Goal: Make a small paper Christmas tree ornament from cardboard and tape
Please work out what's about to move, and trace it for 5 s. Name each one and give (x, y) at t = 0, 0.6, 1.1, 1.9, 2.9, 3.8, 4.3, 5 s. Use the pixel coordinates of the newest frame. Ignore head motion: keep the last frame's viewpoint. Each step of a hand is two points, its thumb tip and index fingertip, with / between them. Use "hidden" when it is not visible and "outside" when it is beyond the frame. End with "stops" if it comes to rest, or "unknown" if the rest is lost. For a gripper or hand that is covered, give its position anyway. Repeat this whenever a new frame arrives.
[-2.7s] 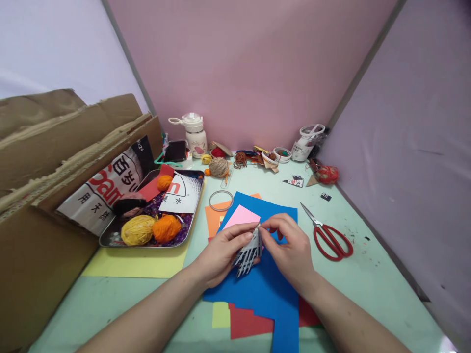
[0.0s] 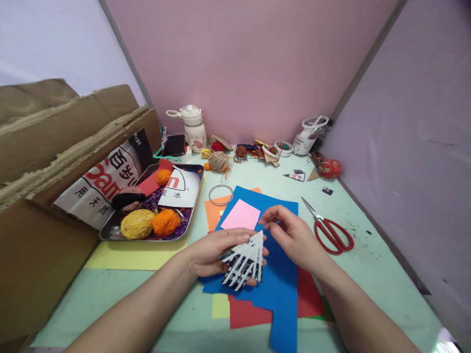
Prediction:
cardboard tree cutout with white tape strips: (246, 261) (246, 245) stops
left hand: (250, 235)/(261, 237) (248, 226)/(255, 219) stops
right hand: (272, 225)/(264, 221) (264, 224)/(261, 226) stops

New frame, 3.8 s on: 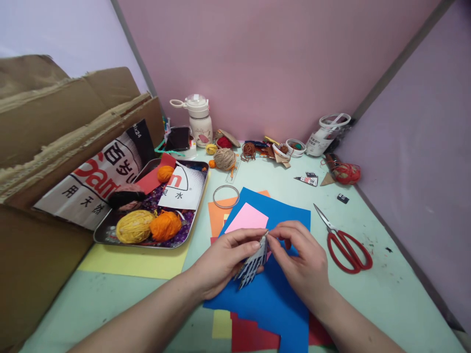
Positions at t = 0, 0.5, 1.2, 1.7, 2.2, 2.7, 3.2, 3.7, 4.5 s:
cardboard tree cutout with white tape strips: (253, 262) (252, 263) (254, 263) (249, 247) (238, 233) (244, 237) (241, 236) (239, 233) (241, 237)
left hand: (261, 244)/(266, 233) (262, 248)/(267, 234) (263, 247)/(267, 232) (244, 223)/(258, 224) (233, 213)/(248, 212) (237, 217)/(252, 213) (237, 216)/(250, 211) (235, 214)/(248, 208) (235, 217)/(247, 212)
right hand: (274, 239)/(272, 240) (274, 240)/(273, 240) (275, 240)/(273, 242) (277, 231)/(273, 232) (267, 243)/(263, 240) (264, 241)/(268, 232) (264, 243)/(271, 234) (268, 242)/(265, 241) (267, 241)/(264, 242)

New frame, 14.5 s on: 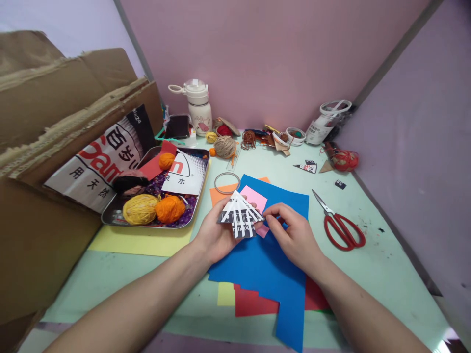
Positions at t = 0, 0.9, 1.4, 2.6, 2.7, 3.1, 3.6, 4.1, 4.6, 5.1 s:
cardboard tree cutout with white tape strips: (240, 215) (246, 215) (255, 229) (257, 240) (257, 240) (257, 238) (257, 239) (245, 216) (242, 216) (239, 214)
thin white tape backing strip: hidden hidden hidden hidden hidden hidden (269, 229) (295, 212) hidden hidden
left hand: (235, 198)/(249, 198) (239, 198)/(253, 195) (253, 212)/(262, 207) (261, 217)/(269, 211) (261, 218)/(269, 210) (261, 219)/(268, 211) (260, 218)/(267, 210) (238, 196)/(251, 191) (238, 195)/(256, 193) (233, 193)/(254, 195)
right hand: (270, 217)/(265, 220) (273, 214)/(269, 214) (276, 214)/(269, 209) (275, 215)/(271, 216) (275, 215)/(271, 217) (274, 216)/(271, 212) (274, 215)/(274, 220) (320, 190)/(316, 194) (354, 165)/(349, 171) (315, 160)/(310, 164)

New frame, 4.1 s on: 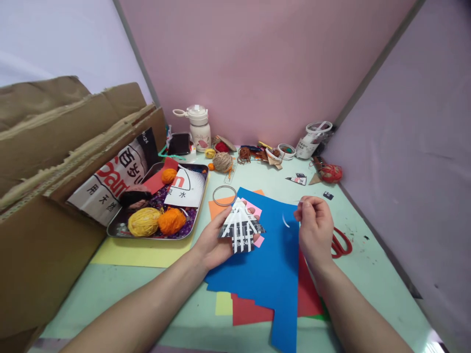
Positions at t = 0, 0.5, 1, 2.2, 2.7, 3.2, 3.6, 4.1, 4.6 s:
cardboard tree cutout with white tape strips: (241, 227) (238, 226) (236, 224) (239, 226) (235, 223) (234, 223) (245, 240) stops
left hand: (235, 208)/(247, 203) (235, 207)/(251, 205) (230, 205)/(249, 207) (232, 207)/(253, 212) (228, 206)/(244, 207) (228, 204)/(246, 208) (244, 218)/(257, 223) (246, 220)/(255, 221) (245, 219)/(253, 220)
right hand: (306, 202)/(303, 206) (333, 180)/(330, 185) (302, 175)/(299, 178) (256, 236)/(253, 210) (260, 227)/(255, 220) (262, 227)/(264, 223) (261, 228)/(256, 221) (258, 229)/(254, 223) (258, 228)/(251, 221)

